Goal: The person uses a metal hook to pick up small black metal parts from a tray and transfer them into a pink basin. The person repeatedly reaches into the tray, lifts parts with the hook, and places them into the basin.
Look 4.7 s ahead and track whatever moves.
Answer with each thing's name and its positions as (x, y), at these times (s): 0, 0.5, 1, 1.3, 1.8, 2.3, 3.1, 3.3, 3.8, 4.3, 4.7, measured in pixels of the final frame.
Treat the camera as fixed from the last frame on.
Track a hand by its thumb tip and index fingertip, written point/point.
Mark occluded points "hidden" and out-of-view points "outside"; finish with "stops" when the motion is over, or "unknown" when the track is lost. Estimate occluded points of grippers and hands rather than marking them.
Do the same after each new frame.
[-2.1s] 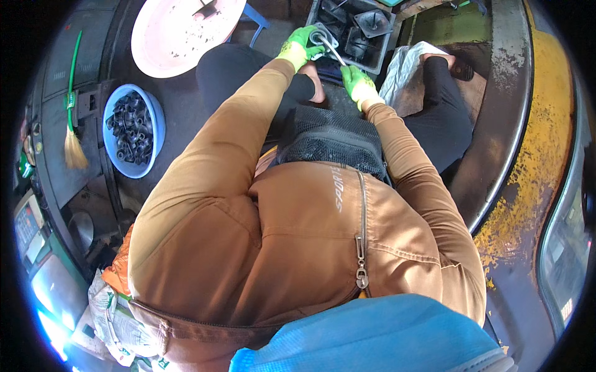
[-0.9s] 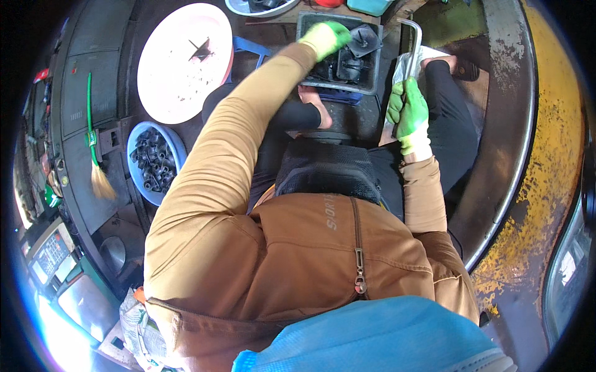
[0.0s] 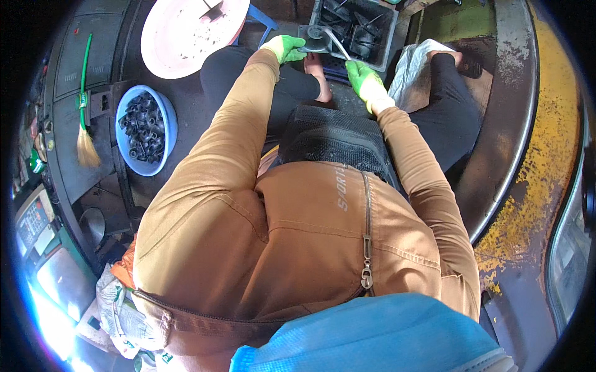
bent metal hook rod: (339, 46) (335, 41) (337, 49) (341, 44) (335, 50) (336, 50) (384, 32) (419, 47) (420, 44) (383, 37) (337, 48)
black horn-shaped part: (315, 38) (321, 37) (321, 38) (322, 37) (321, 37) (322, 37) (305, 22) outside hidden hidden hidden
black horn-shaped part: hidden hidden hidden hidden hidden hidden hidden hidden (361, 43) (328, 21) (318, 38)
left hand: (305, 40)/(306, 43) (325, 47)/(320, 27) (326, 47)/(321, 28) (326, 47)/(321, 29) (325, 48)/(320, 29) (325, 48)/(320, 29) (315, 19)/(302, 15) outside (368, 43)/(354, 38) (325, 34)/(322, 31) (318, 61)/(321, 56)
right hand: (349, 64)/(353, 65) (344, 63)/(346, 63) (345, 64)/(350, 68) (346, 64)/(350, 66) (341, 67)/(347, 69) (344, 68)/(349, 71) (387, 65)/(385, 65) (415, 68)/(404, 76) (415, 61)/(404, 70) (383, 57)/(376, 62) (349, 66)/(355, 69)

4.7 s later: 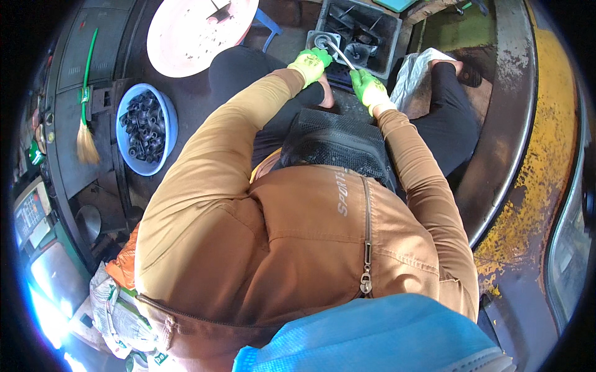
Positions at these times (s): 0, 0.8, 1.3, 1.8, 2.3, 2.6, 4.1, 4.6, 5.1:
bent metal hook rod: (341, 55) (353, 48) (350, 48) (349, 52) (343, 54) (344, 55) (422, 54) (405, 52) (346, 54)
black horn-shaped part: hidden hidden hidden hidden hidden hidden (342, 27) (340, 30) (324, 48)
left hand: (322, 66)/(325, 62) (328, 55)/(327, 38) (330, 57)/(330, 39) (329, 58)/(329, 40) (328, 57)/(328, 38) (328, 58)/(331, 39) (335, 27)/(334, 31) (334, 31)/(336, 26) (313, 66)/(314, 61)
right hand: (353, 72)/(358, 76) (354, 70)/(357, 72) (352, 70)/(354, 69) (353, 73)/(356, 74) (351, 73)/(354, 75) (350, 73)/(354, 77) (416, 74)/(407, 79) (402, 71)/(392, 73) (353, 69)/(357, 74)

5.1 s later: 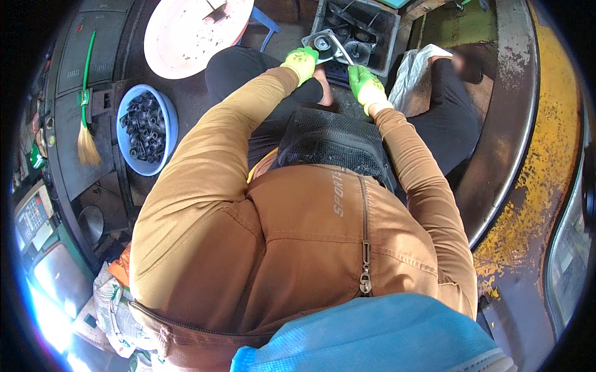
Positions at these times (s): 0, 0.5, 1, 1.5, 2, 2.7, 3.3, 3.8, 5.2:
bent metal hook rod: (344, 52) (353, 50) (347, 50) (344, 52) (343, 54) (338, 59) (341, 56) (356, 46) (320, 53)
black horn-shaped part: (321, 46) (326, 46) (327, 46) (327, 46) (326, 48) (326, 48) (323, 47) (318, 31) hidden
left hand: (311, 65)/(312, 59) (329, 55)/(328, 42) (332, 55)/(329, 39) (328, 54)/(327, 40) (331, 54)/(331, 39) (331, 56)/(332, 39) (330, 58)/(327, 44) (326, 37)/(318, 22) (321, 13)/(334, 16)
right hand: (351, 67)/(355, 72) (353, 70)/(358, 73) (350, 73)/(354, 73) (349, 74)/(353, 73) (351, 74)/(356, 76) (347, 77)/(351, 79) (349, 75)/(354, 78) (360, 71)/(363, 73) (537, 324)/(540, 323)

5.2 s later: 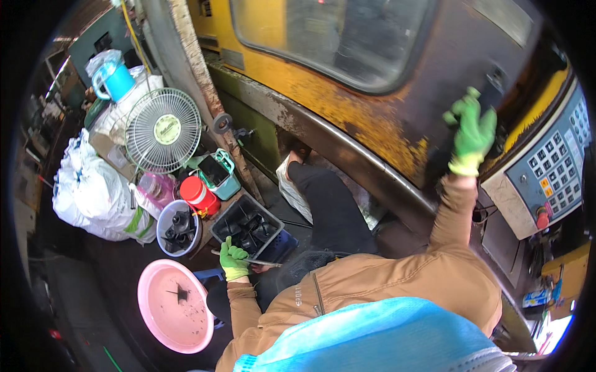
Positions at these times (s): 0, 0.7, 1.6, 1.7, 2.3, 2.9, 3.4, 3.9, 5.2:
bent metal hook rod: (248, 260) (218, 261) (229, 235) (232, 235) (231, 172) (215, 327) (173, 313) (235, 252) (270, 268)
black horn-shaped part: hidden hidden (440, 8) (437, 5) (229, 121) (189, 319) (197, 311) stops
yellow sliding machine door with window: (372, 60) (267, 30) (267, 30) (267, 30) (267, 30) (257, 25) (269, 44) (315, 53) (371, 85)
left hand: (221, 243)/(227, 237) (182, 244)/(189, 237) (200, 194)/(210, 193) (201, 193)/(212, 192) (220, 137)/(230, 139) (196, 324)/(194, 324) (177, 308)/(177, 307) (209, 245)/(212, 241) (262, 259)/(264, 260)
right hand: (469, 99)/(469, 93) outside (438, 16)/(443, 17) (437, 14)/(441, 14) (279, 84)/(256, 83) (278, 23)/(280, 22) (324, 37)/(334, 32) (362, 52)/(381, 38) (424, 90)/(440, 75)

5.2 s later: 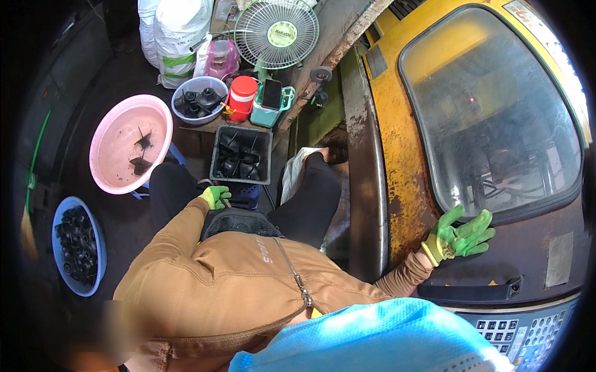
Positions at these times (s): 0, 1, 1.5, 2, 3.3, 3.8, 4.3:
bent metal hook rod: (223, 200) (226, 201) (226, 201) (227, 202) (251, 152) (270, 145) (242, 161)
black horn-shaped part: hidden hidden hidden hidden hidden (230, 150) (219, 168)
left hand: (226, 188)/(227, 190) (222, 190)/(221, 192) (221, 190)/(223, 192) (222, 190)/(222, 192) (244, 140)/(251, 139) (226, 153)/(227, 148) (210, 163)/(212, 166)
right hand: (467, 208)/(487, 210) (467, 210)/(481, 210) (466, 211)/(480, 210) (467, 211)/(479, 209) (256, 168)/(260, 157) (271, 160)/(268, 161) (250, 176)/(249, 177)

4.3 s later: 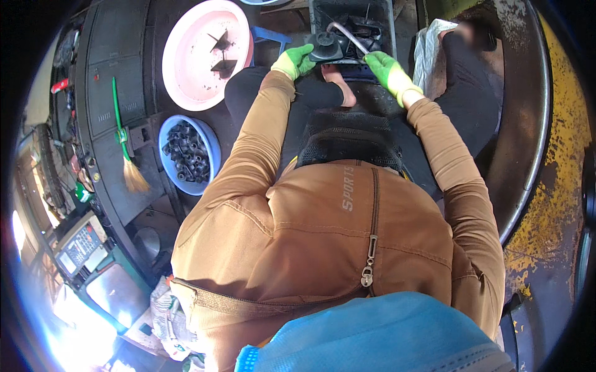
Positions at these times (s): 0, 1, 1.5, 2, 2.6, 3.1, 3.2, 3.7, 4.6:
bent metal hook rod: (352, 39) (342, 43) (340, 53) (342, 48) (342, 56) (344, 54) (344, 56) (343, 56) (419, 32)
black horn-shaped part: (325, 46) (328, 49) (328, 50) (329, 50) (328, 49) (328, 49) (327, 49) (328, 49) outside
left hand: (311, 44)/(315, 46) (334, 58)/(324, 42) (333, 58)/(325, 45) (335, 60)/(326, 44) (335, 61)/(327, 42) (335, 60)/(326, 43) (335, 60)/(326, 44) (335, 60)/(326, 42) outside
right hand: (366, 57)/(365, 57) (356, 70)/(360, 68) (364, 79)/(361, 72) (357, 75)/(358, 69) (361, 75)/(363, 72) (363, 74)/(363, 71) (362, 74)/(362, 70) (363, 74)/(363, 70) (420, 57)/(410, 61)

